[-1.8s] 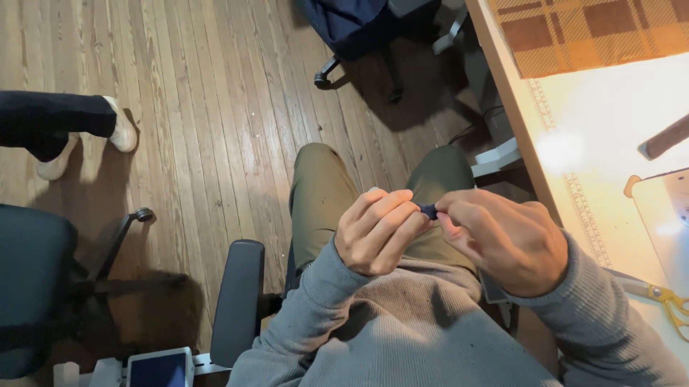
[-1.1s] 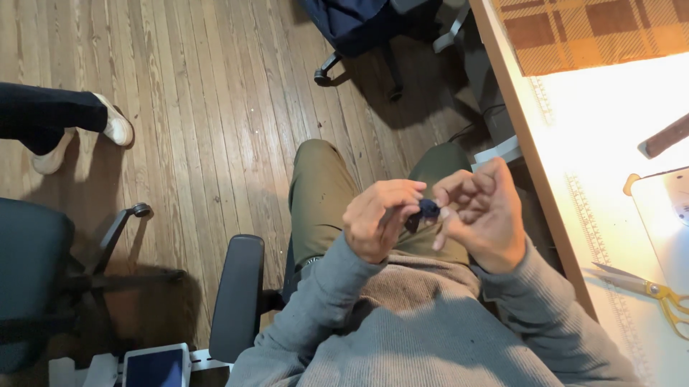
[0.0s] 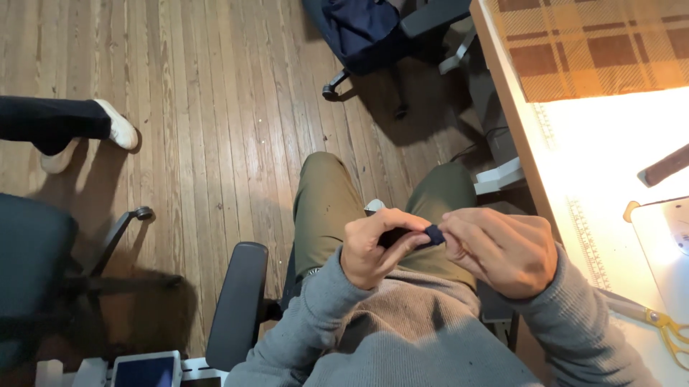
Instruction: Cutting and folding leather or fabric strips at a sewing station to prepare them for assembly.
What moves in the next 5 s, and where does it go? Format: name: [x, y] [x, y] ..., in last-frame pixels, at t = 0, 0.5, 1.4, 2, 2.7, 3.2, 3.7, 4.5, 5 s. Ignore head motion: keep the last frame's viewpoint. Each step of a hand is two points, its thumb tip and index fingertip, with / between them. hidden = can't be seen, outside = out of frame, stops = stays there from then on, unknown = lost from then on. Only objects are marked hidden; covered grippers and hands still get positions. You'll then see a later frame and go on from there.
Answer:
navy and brown fabric tube: [428, 234] [417, 219] [421, 227] [422, 230] [416, 246] [424, 238] [423, 253] [422, 248] [420, 236]
left hand: [425, 237]/[417, 221] [406, 211]/[392, 205] [413, 228]/[409, 215] [413, 223]/[413, 213] [407, 238]/[401, 229] [413, 240]/[416, 227] [413, 242]/[409, 238] [406, 248]/[411, 241] [419, 236]/[416, 217]
right hand: [443, 234]/[450, 222] [442, 213]/[447, 209] [436, 231]/[446, 211] [429, 224]/[476, 237] [434, 245]/[474, 237] [426, 242]/[451, 232] [446, 242]/[486, 228] [444, 255]/[465, 259] [435, 235]/[451, 250]

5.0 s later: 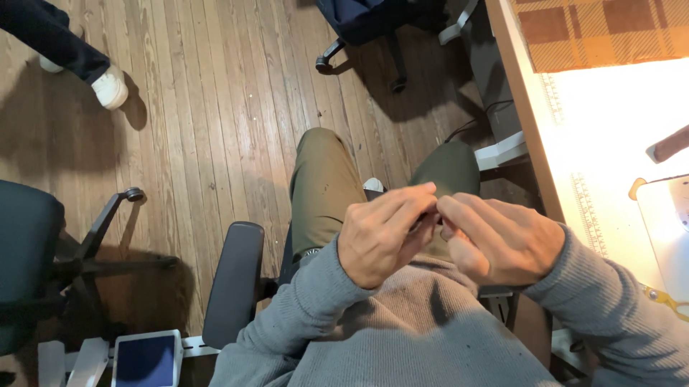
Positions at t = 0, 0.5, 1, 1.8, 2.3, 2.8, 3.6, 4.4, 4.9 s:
navy and brown fabric tube: [434, 218] [450, 200] [449, 220] [439, 230] [429, 227] [423, 208] [429, 208] [412, 225] [417, 221]
left hand: [432, 218]/[430, 198] [401, 189]/[399, 183] [432, 218]/[437, 206] [423, 227]/[423, 231] [415, 210]/[420, 219] [421, 216]/[426, 204] [416, 220]/[412, 206] [443, 218]/[439, 220] [426, 232]/[417, 196]
right hand: [451, 218]/[469, 235] [497, 205]/[547, 211] [480, 211]/[504, 197] [469, 202]/[479, 199] [430, 227]/[445, 189] [437, 210]/[447, 192] [435, 211]/[430, 204] [431, 226]/[445, 203] [431, 227]/[444, 217]

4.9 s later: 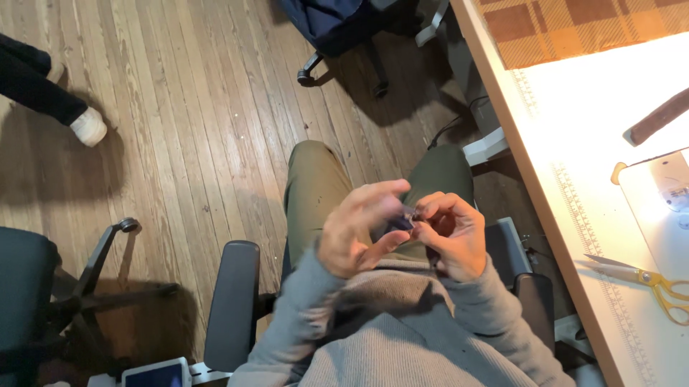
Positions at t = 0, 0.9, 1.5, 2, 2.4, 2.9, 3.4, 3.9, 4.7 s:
navy and brown fabric tube: [401, 224] [400, 239] [431, 239] [424, 235] [431, 231] [436, 221] [438, 225] [444, 237] [437, 218]
left hand: [406, 236]/[395, 201] [412, 252]/[398, 239] [436, 302]/[444, 204] [419, 211]/[422, 217] [431, 205]/[426, 206] [443, 231]/[445, 203] [440, 232]/[440, 204] [427, 233]/[442, 213] [429, 217]/[425, 211]
right hand: [418, 227]/[429, 216] [414, 256]/[421, 251] [410, 248]/[422, 225] [438, 232]/[475, 213] [445, 225]/[464, 220] [448, 220]/[454, 217] [456, 218]/[460, 212] [455, 236]/[463, 225] [457, 217]/[460, 215]

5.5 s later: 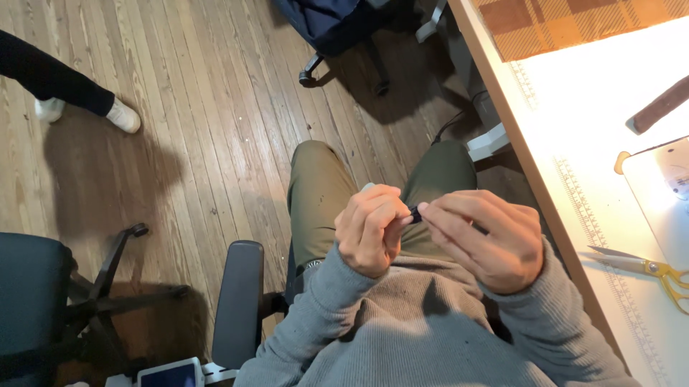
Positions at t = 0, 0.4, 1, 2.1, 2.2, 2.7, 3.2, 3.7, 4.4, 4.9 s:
navy and brown fabric tube: [415, 215] [414, 220] [430, 214] [417, 211] [418, 210] [423, 212] [420, 192] [427, 183] [421, 197] [439, 247]
left hand: [409, 206]/[397, 204] [397, 223]/[410, 203] [410, 214]/[411, 200] [402, 225]/[411, 214] [404, 222]/[412, 213] [413, 208]/[400, 200] [401, 187]/[394, 176] [411, 195]/[409, 191] [420, 195]/[411, 190] [422, 208]/[424, 207]
right hand: [427, 219]/[430, 202] [442, 222]/[428, 201] [439, 214]/[455, 206] [432, 210]/[432, 202] [432, 210]/[433, 196] [447, 200]/[450, 195] [453, 194]/[448, 188] [442, 193]/[444, 187] [455, 211]/[439, 188] [472, 196]/[472, 188]

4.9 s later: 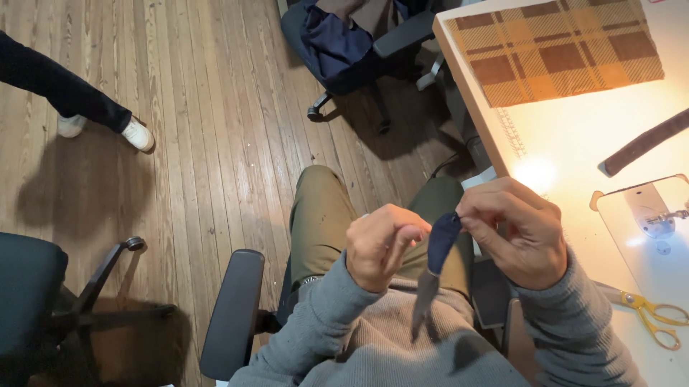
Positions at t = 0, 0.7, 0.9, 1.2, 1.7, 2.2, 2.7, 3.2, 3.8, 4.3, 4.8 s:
navy and brown fabric tube: [436, 261] [440, 259] [446, 260] [433, 220] [435, 226] [411, 197] [419, 196] [431, 187] [408, 210] [412, 223] [423, 226]
left hand: [421, 225]/[423, 225] [429, 235]/[430, 244] [434, 244]/[430, 252] [421, 220]/[418, 207] [420, 227]/[416, 218] [414, 224]/[409, 219] [407, 222]/[400, 215] [410, 207]/[403, 199] [410, 210]/[396, 211] [420, 229]/[411, 209] [407, 242]/[409, 226]
right hand: [465, 216]/[465, 209] [467, 198]/[471, 193] [464, 206]/[466, 197] [446, 221]/[451, 222] [445, 234]/[436, 231] [435, 226]/[446, 216] [438, 218]/[440, 211] [427, 209]/[434, 204] [426, 219]/[423, 198] [432, 211]/[437, 207] [449, 202]/[449, 201]

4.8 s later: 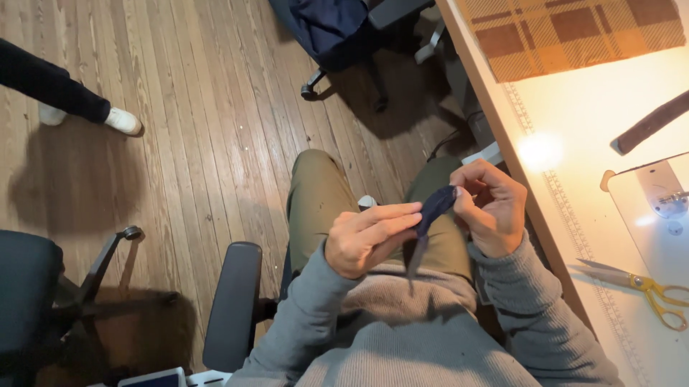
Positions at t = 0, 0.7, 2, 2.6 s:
navy and brown fabric tube: [428, 216] [415, 235] [449, 240] [490, 270]
left hand: [411, 233]/[414, 216] [396, 223]/[400, 220] [444, 259]/[446, 222] [482, 276]/[486, 257]
right hand: [456, 190]/[457, 189] [457, 245]/[451, 247] [431, 251]/[470, 253] [494, 280]/[504, 264]

